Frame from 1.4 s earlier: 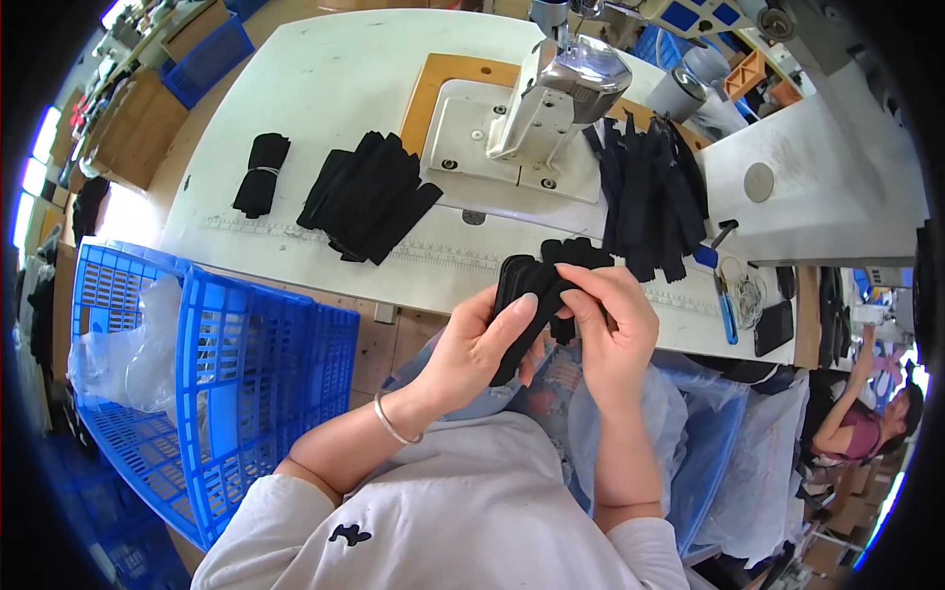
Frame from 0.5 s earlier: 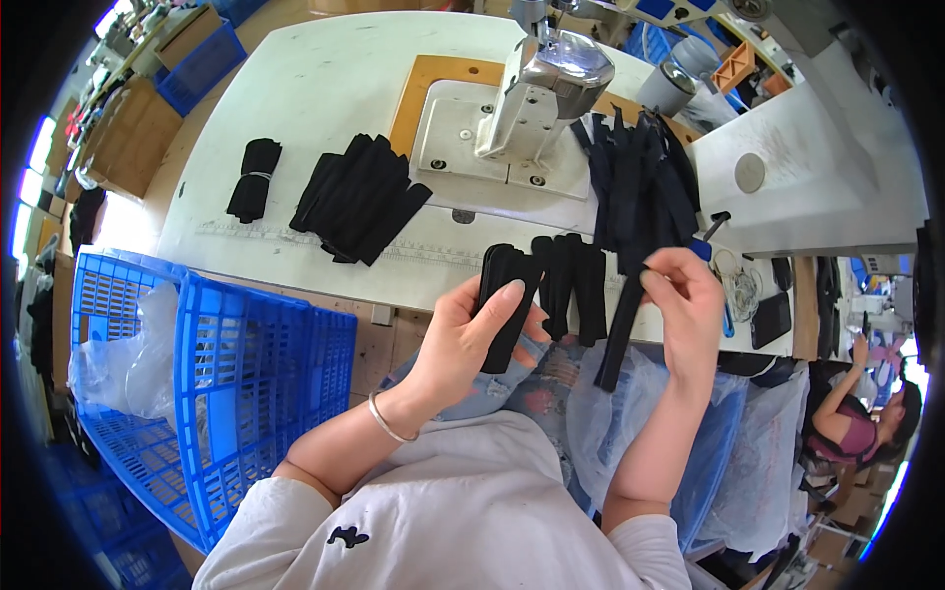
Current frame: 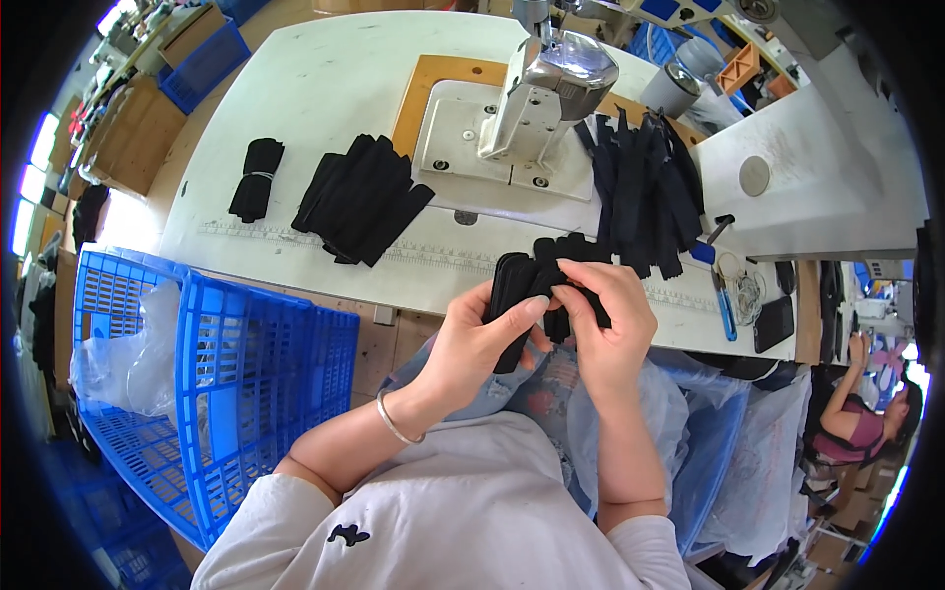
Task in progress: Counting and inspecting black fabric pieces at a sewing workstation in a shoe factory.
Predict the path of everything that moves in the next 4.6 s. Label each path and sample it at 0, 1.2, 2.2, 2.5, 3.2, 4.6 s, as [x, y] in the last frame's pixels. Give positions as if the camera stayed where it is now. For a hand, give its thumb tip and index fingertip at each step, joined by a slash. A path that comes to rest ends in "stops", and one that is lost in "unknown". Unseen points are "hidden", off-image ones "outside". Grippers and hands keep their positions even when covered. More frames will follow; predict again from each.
thin stack of black fabric strips: [515, 302] [496, 298] [499, 298] [507, 310] [505, 307] [523, 304]
left hand: [538, 298]/[545, 301] [500, 274]/[526, 291] [501, 275]/[536, 275] [523, 289]/[538, 299] [502, 279]/[530, 312] [505, 285]/[544, 309]
right hand: [558, 291]/[568, 268] [642, 264]/[644, 254] [606, 286]/[621, 271] [615, 258]/[625, 247] [538, 307]/[546, 286] [546, 299]/[558, 286]

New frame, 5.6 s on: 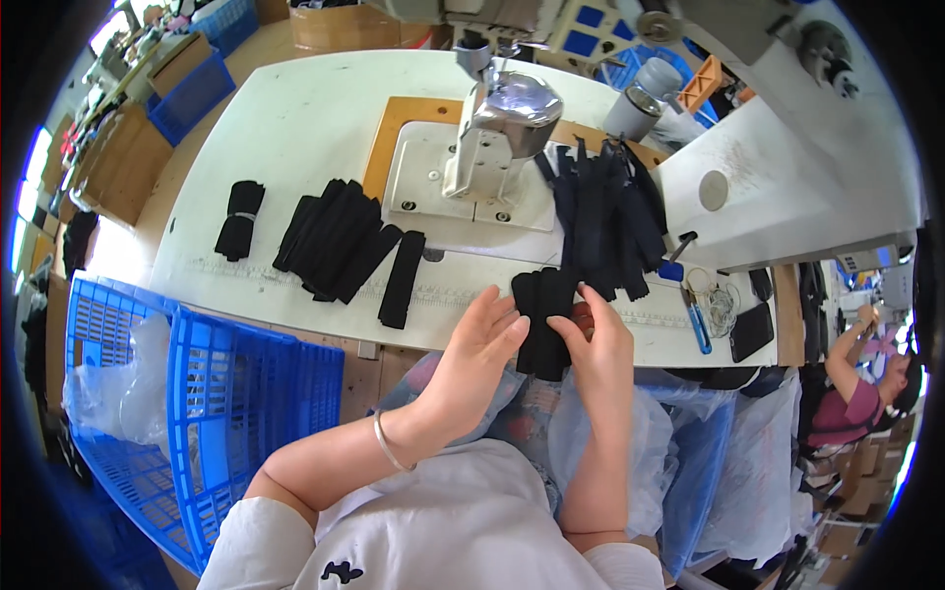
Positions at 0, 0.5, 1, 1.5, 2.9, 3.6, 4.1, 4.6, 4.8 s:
bundle of black fabric strips: [543, 319] [552, 315] [555, 318] [563, 351] [524, 345] [504, 366] [253, 197] [270, 189] [258, 190]
left hand: [517, 319]/[503, 288] [535, 319]/[541, 282] [543, 328]/[548, 292] [557, 385]/[558, 346] [516, 375]/[518, 309] [483, 384]/[498, 338] [276, 228]/[259, 211] [272, 207]/[258, 175] [263, 214]/[251, 178]
right hand: [559, 319]/[585, 291] [551, 324]/[562, 303] [556, 334]/[573, 293] [555, 345]/[570, 300] [589, 384]/[567, 330] [621, 364]/[540, 323] [469, 424]/[470, 365] [426, 357]/[421, 337] [419, 349]/[414, 325]

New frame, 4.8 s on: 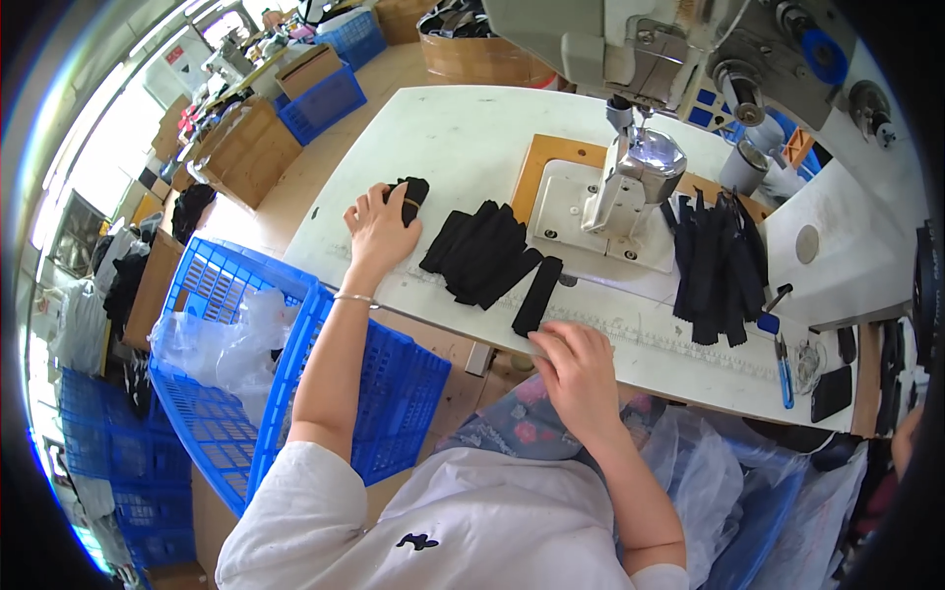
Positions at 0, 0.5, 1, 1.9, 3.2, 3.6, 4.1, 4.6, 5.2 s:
bundle of black fabric strips: [406, 199] [434, 211] stops
thick stack of black fabric strips: [483, 248] [487, 246] [591, 294] [613, 327] [607, 327] [605, 329] [570, 301] [588, 311] [586, 312]
left hand: [409, 221]/[400, 188] [488, 283]/[460, 241] [556, 339]/[575, 312] [622, 376]/[624, 331] [610, 351]/[620, 328] [607, 352]/[619, 335] [585, 328]/[585, 301] [596, 349]/[597, 309] [592, 346]/[600, 316]
right hand: [539, 362]/[539, 339] [532, 357]/[533, 330] [592, 310]/[586, 287] [623, 346]/[649, 306] [637, 331]/[649, 315] [635, 330]/[649, 314] [653, 325]/[658, 311] [614, 326]/[628, 303] [625, 316]/[639, 302]

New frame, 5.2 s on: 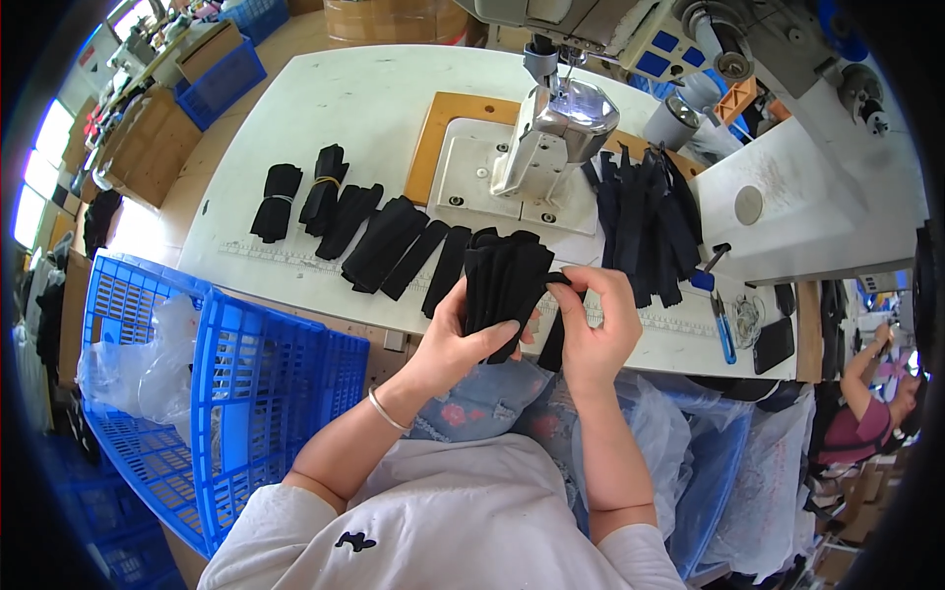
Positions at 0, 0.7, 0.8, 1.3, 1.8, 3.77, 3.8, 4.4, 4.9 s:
thick stack of black fabric strips: [503, 286] [498, 278] [504, 281] [507, 286] [486, 271] [502, 276] [500, 276] [480, 324] [495, 328]
left hand: [515, 324]/[520, 288] [505, 307]/[511, 278] [506, 310]/[512, 277] [517, 319]/[516, 273] [491, 294]/[500, 279] [504, 296]/[520, 288] [503, 297]/[520, 290] [488, 353]/[508, 340] [520, 359]/[529, 342]
right hand: [549, 287]/[564, 271] [579, 286]/[592, 259] [564, 282]/[579, 250] [538, 282]/[550, 245] [587, 283]/[600, 271] [591, 278]/[593, 271] [591, 278]/[594, 271] [565, 390]/[564, 363] [537, 382]/[558, 347]

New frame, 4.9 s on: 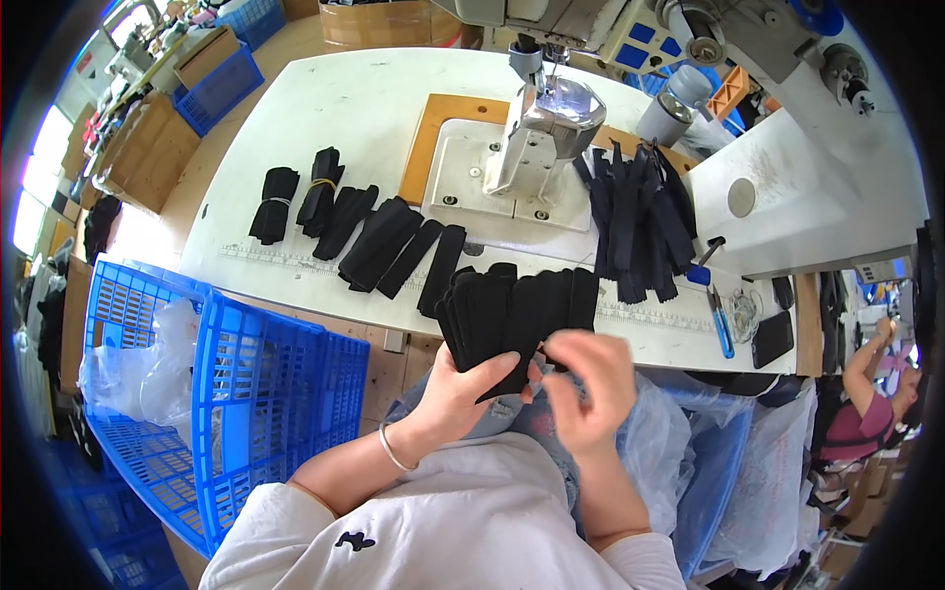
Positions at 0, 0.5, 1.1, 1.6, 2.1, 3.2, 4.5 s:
thick stack of black fabric strips: [487, 324] [492, 326] [491, 317] [498, 314] [527, 362] [498, 323] [506, 323]
left hand: [513, 355]/[521, 338] [519, 360]/[523, 335] [513, 344]/[518, 320] [523, 344]/[534, 318] [516, 398]/[523, 345] [491, 324]/[531, 343] [493, 324]/[524, 320]
right hand: [530, 377]/[550, 342] [548, 330]/[562, 318] [594, 288]/[590, 276] [577, 302]/[573, 294] [578, 281]/[585, 254] [588, 293]/[592, 275] [575, 296]/[586, 269]

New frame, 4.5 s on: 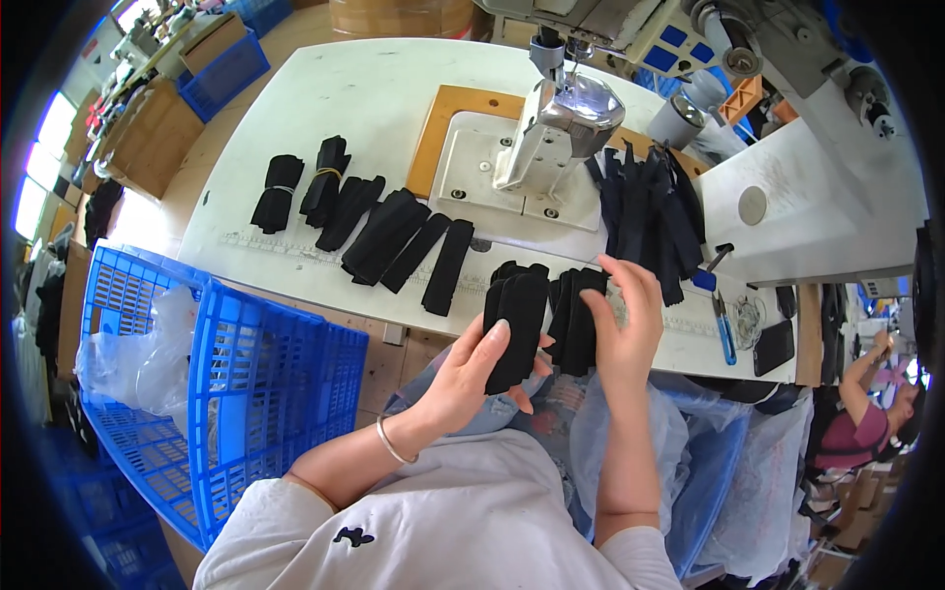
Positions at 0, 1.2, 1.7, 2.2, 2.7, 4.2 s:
left hand: [501, 322]/[532, 319] [502, 322]/[517, 307] [531, 349]/[524, 317] [532, 349]/[526, 315] [533, 349]/[528, 318] [520, 364]/[513, 314]
right hand: [584, 297]/[596, 270] [615, 287]/[618, 278] [531, 328]/[549, 308] [549, 318]/[550, 299] [539, 330]/[557, 315] [565, 348]/[574, 346]

